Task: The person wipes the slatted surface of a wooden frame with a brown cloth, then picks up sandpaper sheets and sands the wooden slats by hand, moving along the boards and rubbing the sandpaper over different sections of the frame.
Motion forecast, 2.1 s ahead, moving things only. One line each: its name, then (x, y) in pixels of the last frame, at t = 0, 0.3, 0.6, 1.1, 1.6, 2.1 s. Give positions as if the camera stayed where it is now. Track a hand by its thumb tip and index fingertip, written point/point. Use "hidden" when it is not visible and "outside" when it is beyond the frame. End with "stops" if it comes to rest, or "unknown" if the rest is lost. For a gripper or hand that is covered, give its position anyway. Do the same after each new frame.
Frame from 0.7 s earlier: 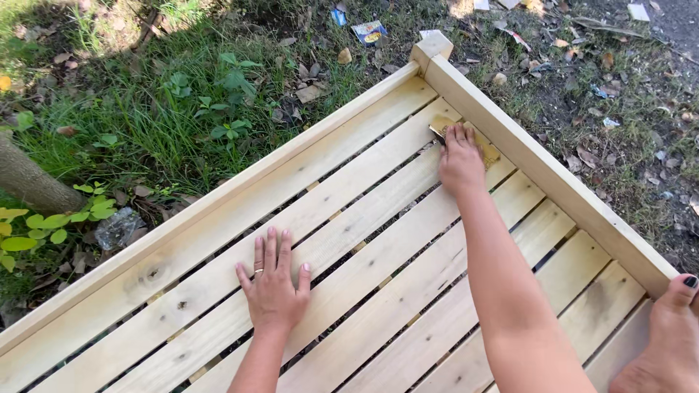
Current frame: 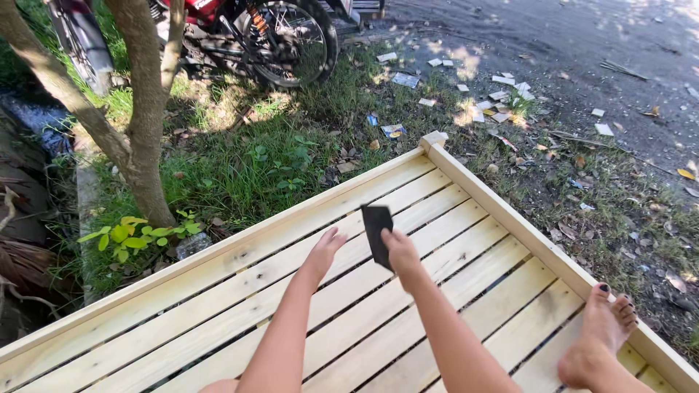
sandpaper sheet, black with tan backing: (379, 236) (409, 213) (449, 210) (516, 209) (492, 237) (359, 222)
left hand: (343, 238)/(336, 231) (390, 204)/(388, 201) (431, 194)/(435, 192) (491, 188)/(487, 189) (459, 234)/(442, 219) (316, 241)/(311, 227)
right hand: (383, 231)/(378, 233) (432, 201)/(415, 200) (480, 200)/(460, 196) (544, 197)/(525, 198) (495, 228)/(488, 228) (350, 228)/(340, 214)

